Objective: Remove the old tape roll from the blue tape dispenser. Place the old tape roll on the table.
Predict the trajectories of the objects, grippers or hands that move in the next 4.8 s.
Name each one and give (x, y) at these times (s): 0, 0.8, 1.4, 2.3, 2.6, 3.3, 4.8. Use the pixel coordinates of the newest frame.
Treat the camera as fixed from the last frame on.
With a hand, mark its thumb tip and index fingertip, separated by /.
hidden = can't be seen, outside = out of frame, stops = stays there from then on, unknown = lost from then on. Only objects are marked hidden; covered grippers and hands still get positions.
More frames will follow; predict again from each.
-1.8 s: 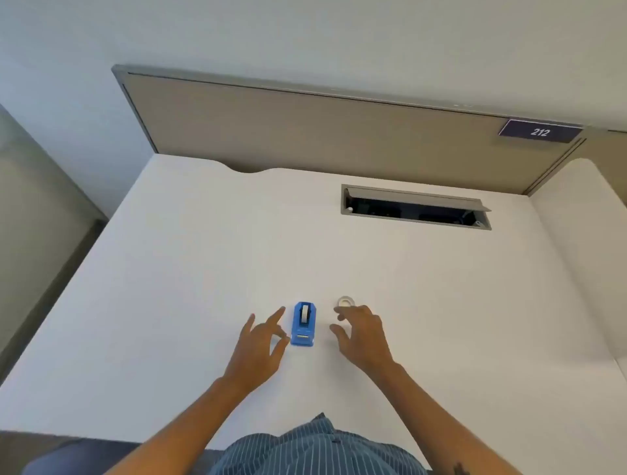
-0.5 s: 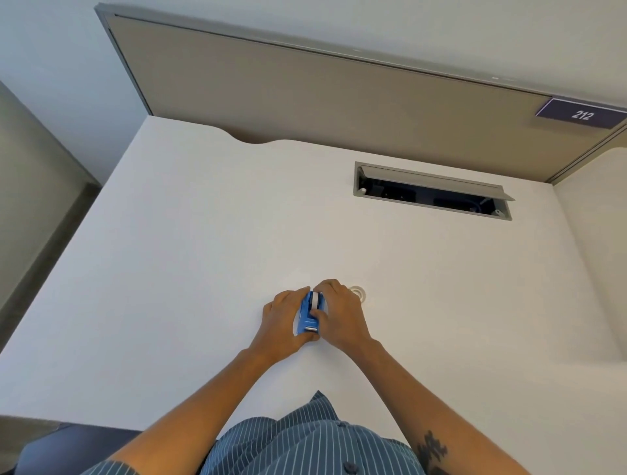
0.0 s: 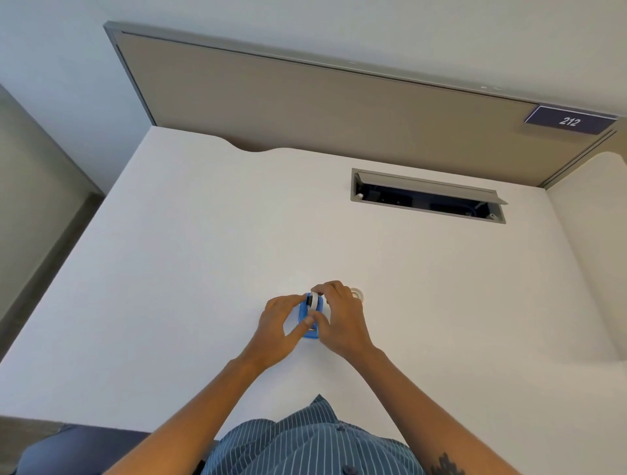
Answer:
small white tape roll: (315, 300) (325, 312) (332, 316) (333, 316) (332, 315) (335, 302) (334, 270)
black tape spindle: (311, 301) (325, 315) (333, 319) (335, 319) (336, 325) hidden hidden
left hand: (309, 316)/(305, 296) (316, 311)/(317, 305) (324, 314)/(326, 308) (326, 314)/(330, 313) (329, 315)/(330, 313) (328, 298)/(330, 296) (346, 270)/(349, 261)
right hand: (314, 312)/(313, 294) (328, 318)/(326, 305) (334, 324)/(332, 312) (338, 323)/(333, 313) (337, 316)/(332, 315) (342, 317)/(346, 303) (361, 316)/(363, 308)

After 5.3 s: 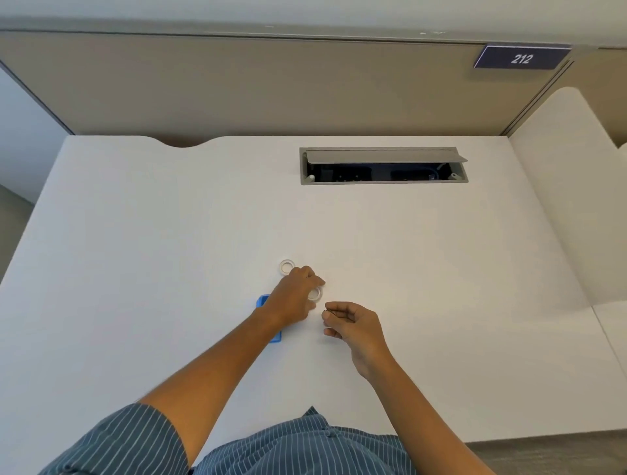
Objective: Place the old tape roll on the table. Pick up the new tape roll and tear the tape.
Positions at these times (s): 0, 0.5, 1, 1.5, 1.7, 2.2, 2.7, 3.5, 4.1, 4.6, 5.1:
clear tape roll: (313, 293) (311, 291) (297, 311) (286, 327) (283, 334) (284, 335) (285, 339) (296, 328) stops
black tape spindle: hidden (326, 307) (311, 311) (295, 324) (291, 330) (288, 333) (290, 337) (292, 327) (292, 322) (292, 325) (291, 328)
left hand: (316, 304)/(322, 279) (315, 298)/(312, 278) (294, 309)/(296, 296) (283, 324)/(288, 308) (281, 331)/(284, 314) (281, 338)/(284, 315) (283, 346)/(280, 320) (285, 333)/(289, 316) (287, 325)/(288, 308) (288, 325)/(289, 310) (288, 326)/(288, 314)
right hand: (324, 316)/(326, 307) (327, 310)/(327, 300) (312, 315)/(313, 305) (296, 330)/(300, 316) (292, 335)/(293, 323) (290, 340)/(287, 325) (293, 344)/(293, 327) (304, 332)/(303, 317) (302, 327)/(300, 310) (303, 328)/(300, 311) (301, 324)/(299, 317)

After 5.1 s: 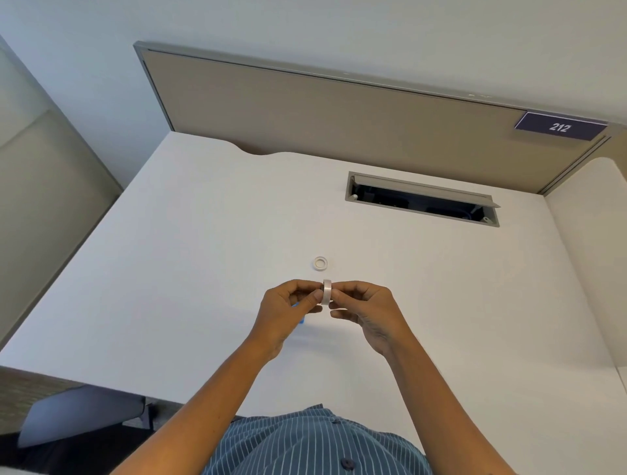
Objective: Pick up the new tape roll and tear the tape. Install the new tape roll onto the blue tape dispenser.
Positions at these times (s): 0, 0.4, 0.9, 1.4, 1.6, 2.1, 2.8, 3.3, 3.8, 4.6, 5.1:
clear tape roll: (326, 292) (325, 293) (318, 292) (311, 286) (308, 283) (304, 281) (300, 282) (300, 285) stops
black tape spindle: (322, 293) (322, 294) (315, 290) (308, 287) (306, 285) (300, 281) (297, 282) (296, 285) stops
left hand: (321, 290)/(322, 282) (320, 285)/(325, 279) (310, 284)/(316, 278) (304, 280)/(303, 271) (300, 283)/(302, 270) (290, 292)/(295, 279) (286, 295)/(286, 278) (289, 299)/(288, 283) (289, 300)/(289, 283) (276, 306)/(295, 281) (278, 306)/(295, 282)
right hand: (332, 292)/(330, 288) (331, 288)/(326, 291) (324, 293)/(322, 291) (316, 287)/(314, 284) (310, 286)/(313, 283) (298, 284)/(304, 281) (300, 282)/(304, 290) (300, 290)/(302, 293) (301, 291)/(303, 294) (298, 295)/(303, 294) (301, 291)/(304, 292)

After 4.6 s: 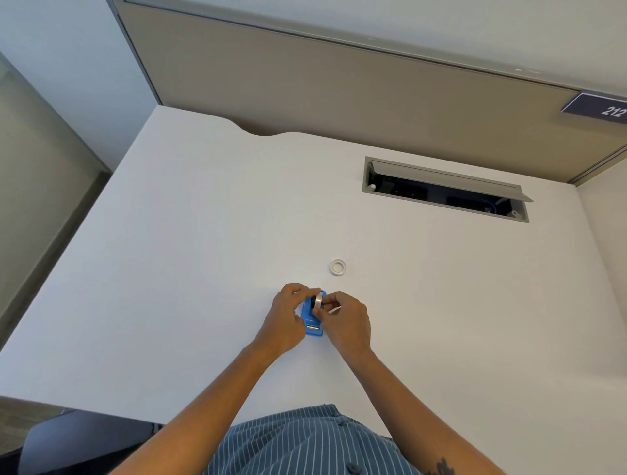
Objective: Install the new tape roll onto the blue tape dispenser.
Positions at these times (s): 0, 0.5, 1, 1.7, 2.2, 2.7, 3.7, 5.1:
left hand: (292, 319)/(312, 291) (294, 320)/(313, 292) (294, 322)/(314, 295) (293, 323)/(316, 304) (309, 303)/(311, 296) (313, 303)/(311, 301) (312, 310)/(308, 306) (315, 308)/(308, 305)
right hand: (316, 308)/(322, 306) (320, 303)/(323, 304) (322, 298)/(322, 304) (324, 301)/(321, 308) (317, 305)/(321, 309) (316, 304)/(321, 311) (319, 303)/(321, 311) (329, 309)/(323, 294)

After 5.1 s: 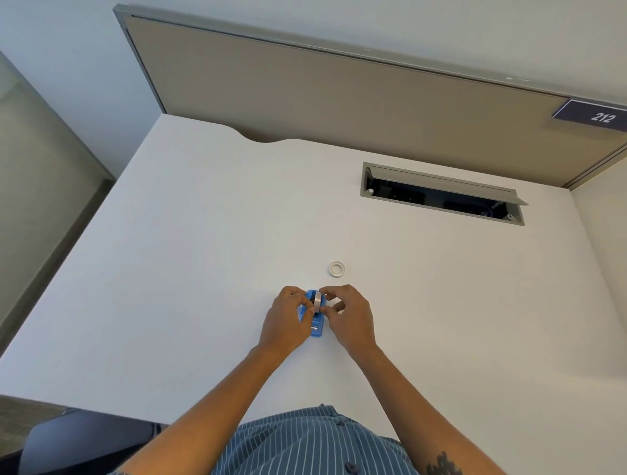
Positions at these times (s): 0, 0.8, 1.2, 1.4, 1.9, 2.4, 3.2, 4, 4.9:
left hand: (314, 308)/(308, 306) (314, 308)/(307, 304) (311, 308)/(307, 305) (311, 309)/(307, 305) (312, 308)/(306, 304) (312, 310)/(307, 307) (312, 334)/(309, 283) (317, 331)/(313, 288) (317, 331)/(311, 288)
right hand: (328, 310)/(322, 294) (328, 307)/(319, 303) (331, 309)/(322, 307) (334, 310)/(325, 308) (333, 314)/(329, 312) (322, 298)/(328, 303) (323, 312)/(324, 312) (329, 319)/(325, 319) (330, 335)/(324, 335)

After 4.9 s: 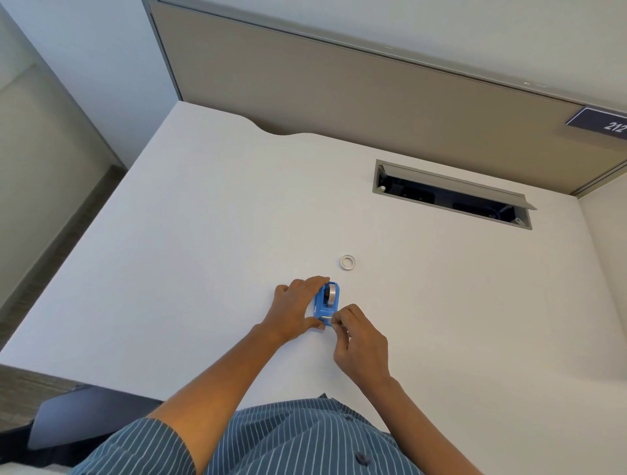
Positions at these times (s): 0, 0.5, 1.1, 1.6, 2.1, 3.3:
left hand: (327, 321)/(324, 278) (326, 321)/(324, 278) (326, 323)/(323, 278) (330, 318)/(324, 276) (326, 322)/(323, 276) (314, 315)/(323, 275)
right hand: (341, 324)/(336, 324) (337, 336)/(332, 335) (337, 335)/(331, 332) (337, 337)/(332, 328) (335, 336)/(330, 330) (326, 326)/(334, 340)

